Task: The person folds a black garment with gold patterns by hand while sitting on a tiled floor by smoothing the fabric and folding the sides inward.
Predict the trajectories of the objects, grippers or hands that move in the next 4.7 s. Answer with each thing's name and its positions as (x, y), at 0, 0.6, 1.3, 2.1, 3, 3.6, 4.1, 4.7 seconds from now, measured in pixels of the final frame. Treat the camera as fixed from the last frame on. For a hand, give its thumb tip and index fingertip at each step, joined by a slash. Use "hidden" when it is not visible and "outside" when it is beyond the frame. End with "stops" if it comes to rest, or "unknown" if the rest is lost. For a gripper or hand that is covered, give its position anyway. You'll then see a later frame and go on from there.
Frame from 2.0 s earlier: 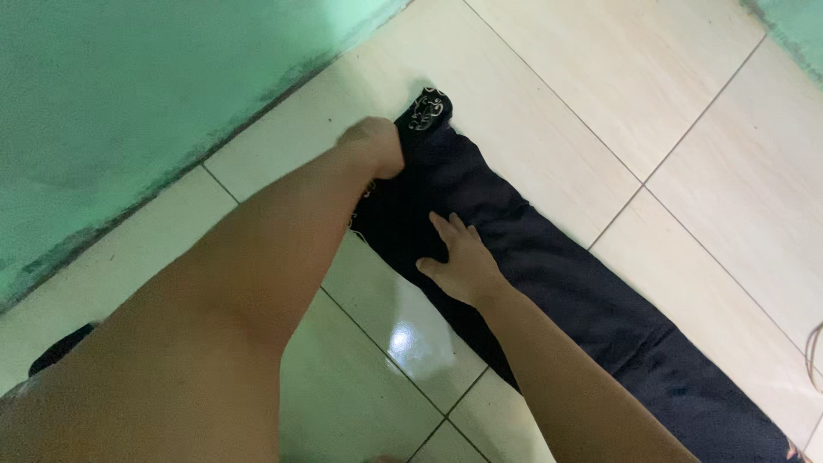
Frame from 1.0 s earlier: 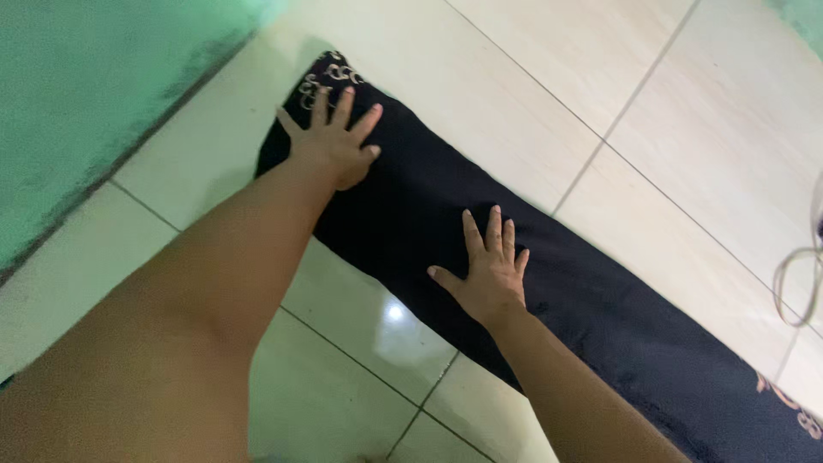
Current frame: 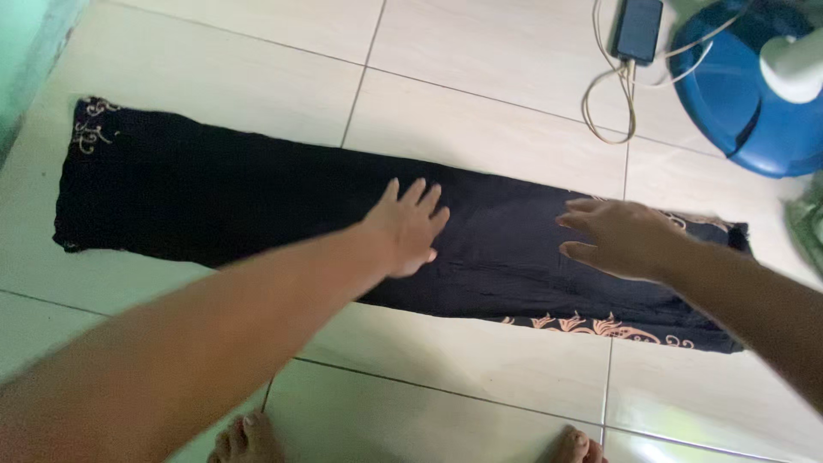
black garment with gold patterns: (405, 238) (405, 238) (405, 238) (405, 238) (440, 277) (414, 267) stops
left hand: (428, 253)/(443, 208) (446, 286)/(469, 251) (482, 310)/(483, 275) (580, 335)/(581, 281) (658, 341)/(666, 275) (659, 323)/(656, 271) (540, 261)/(524, 220) (536, 291)/(527, 246)
right hand: (563, 252)/(563, 219) (570, 301)/(550, 279) (551, 320)/(548, 299) (658, 307)/(689, 283) (710, 234)/(710, 242) (682, 260)/(705, 236) (660, 287)/(677, 250) (566, 293)/(573, 247)

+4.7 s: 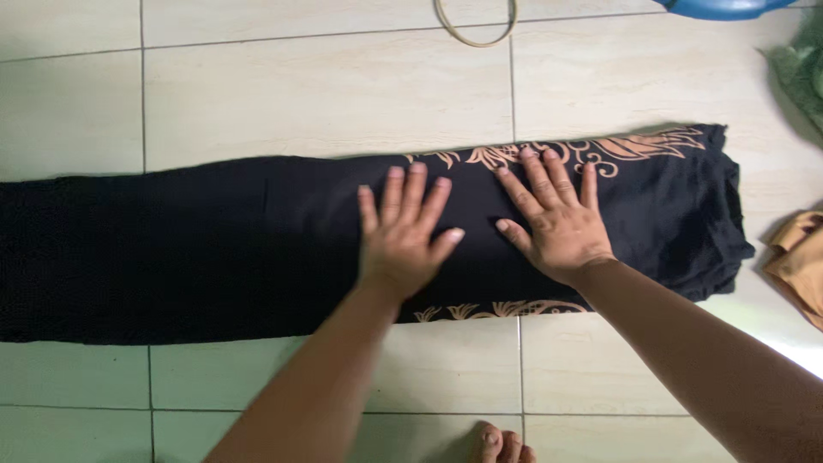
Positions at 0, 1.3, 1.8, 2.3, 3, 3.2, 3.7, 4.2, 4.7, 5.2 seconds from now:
black garment with gold patterns: (354, 242) (354, 242) (354, 242) (354, 242) (293, 186) (288, 196) (387, 199) (446, 187) (444, 205) (442, 218)
left hand: (460, 234)/(443, 182) (285, 274)/(263, 233) (126, 228)/(97, 202) (8, 227)/outside outside outside (243, 185)/(201, 80) (404, 160)/(370, 102) (485, 218)/(477, 162) (451, 233)/(442, 186)
right hand: (501, 227)/(505, 169) (288, 271)/(284, 221) (185, 263)/(176, 210) (81, 275)/(77, 231) (56, 238)/(84, 205) (23, 172)/(86, 170) (145, 58)/(195, 106) (461, 123)/(429, 140) (612, 152)/(569, 167) (632, 176)/(677, 153)

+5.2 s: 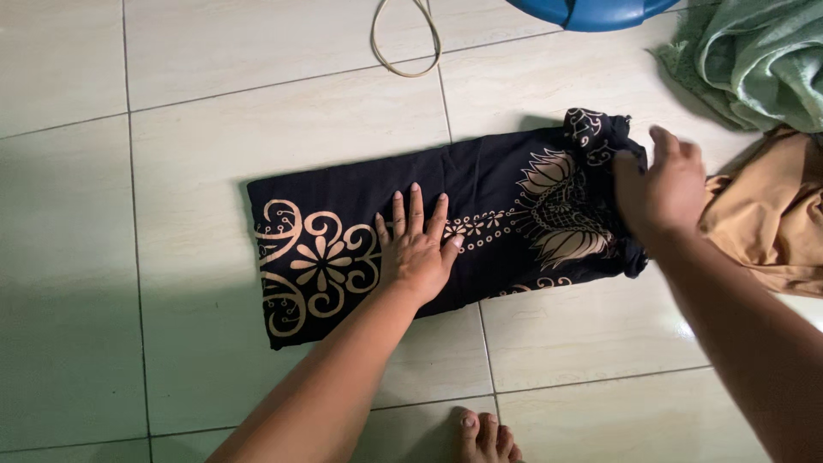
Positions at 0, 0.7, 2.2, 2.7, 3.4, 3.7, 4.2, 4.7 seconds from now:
black garment with gold patterns: (447, 229) (449, 253) stops
left hand: (461, 237)/(445, 195) (373, 218)/(348, 184) (509, 260)/(500, 214) (368, 257)/(347, 218) (338, 261)/(314, 228) (301, 257)/(268, 228) (357, 263)/(331, 226) (395, 265)/(373, 230)
right hand: (621, 155)/(656, 127) (541, 194)/(562, 148) (544, 212)/(554, 184) (496, 234)/(501, 185) (380, 287)/(368, 242) (381, 287)/(371, 241) (431, 250)/(430, 202) (437, 257)/(445, 209)

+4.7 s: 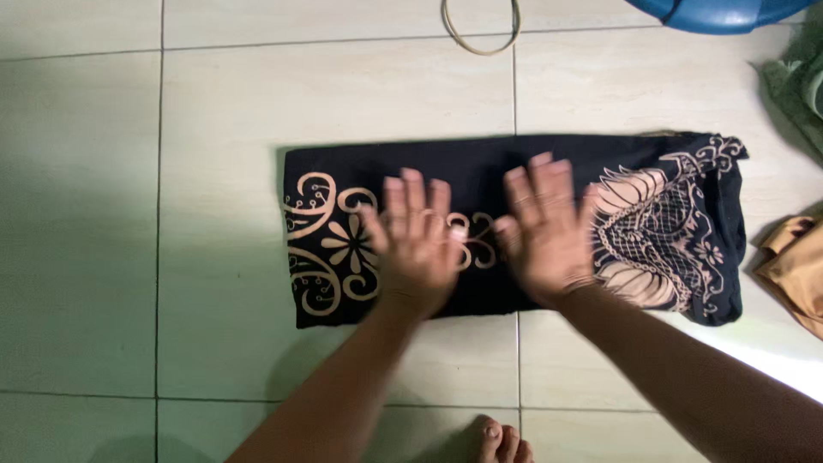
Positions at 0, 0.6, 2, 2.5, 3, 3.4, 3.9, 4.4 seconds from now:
black garment with gold patterns: (514, 228) (514, 228) (605, 194) (663, 183) (642, 188) (652, 187) (652, 187) (611, 185)
left hand: (454, 228)/(433, 187) (427, 241)/(403, 193) (518, 141)/(477, 124) (708, 159)/(673, 115) (620, 189)/(603, 137) (597, 200)/(615, 141) (613, 195)/(596, 140) (538, 197)/(521, 200)
right hand: (499, 224)/(516, 171) (547, 216)/(565, 163) (596, 103)/(522, 119) (809, 132)/(759, 141) (805, 158)/(805, 142) (653, 158)/(686, 112) (665, 167)/(699, 122) (679, 163)/(745, 141)

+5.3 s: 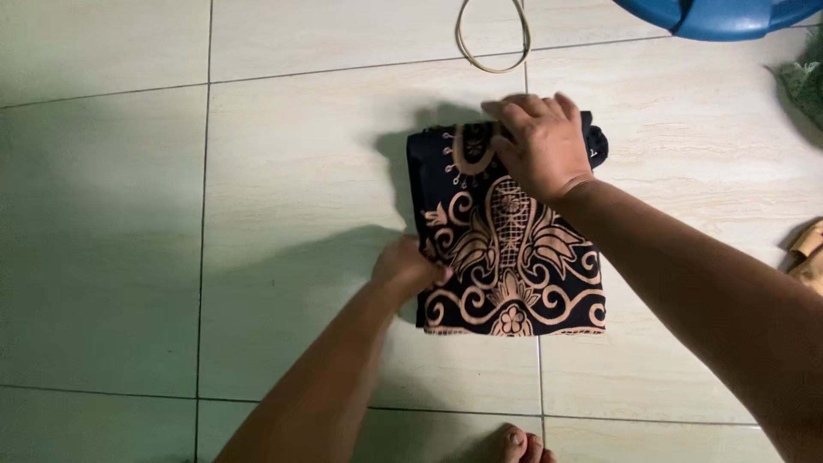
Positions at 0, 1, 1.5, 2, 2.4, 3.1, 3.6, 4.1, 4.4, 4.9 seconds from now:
black garment with gold patterns: (508, 229) (476, 232) (478, 234) (479, 238) (467, 233) (464, 241) (464, 241) (510, 254) (506, 260) (411, 331)
left hand: (455, 276)/(439, 259) (495, 161)/(487, 137) (507, 155)/(503, 135) (498, 159)/(498, 147) (516, 149)/(506, 114) (449, 209)/(432, 171) (466, 269)/(454, 229) (446, 273)/(405, 261) (455, 281)/(439, 280) (342, 335)/(362, 330)
right hand: (496, 140)/(488, 105) (569, 144)/(587, 128) (551, 142)/(559, 128) (524, 140)/(534, 137) (552, 103)/(531, 119) (460, 208)/(463, 162) (466, 277)/(471, 229) (565, 244)/(600, 242) (558, 248)/(564, 237) (464, 290)/(463, 282)

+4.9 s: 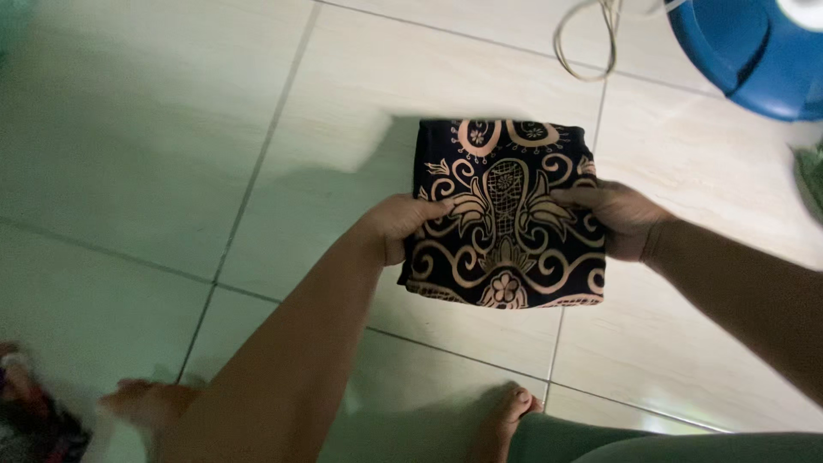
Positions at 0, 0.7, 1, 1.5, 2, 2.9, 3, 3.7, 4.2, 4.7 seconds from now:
black garment with gold patterns: (505, 213) (37, 421) outside outside outside outside stops
left hand: (453, 203)/(457, 216) outside outside outside outside outside outside outside outside outside
right hand: (554, 195)/(544, 201) outside/(49, 319) outside outside outside outside outside outside outside outside

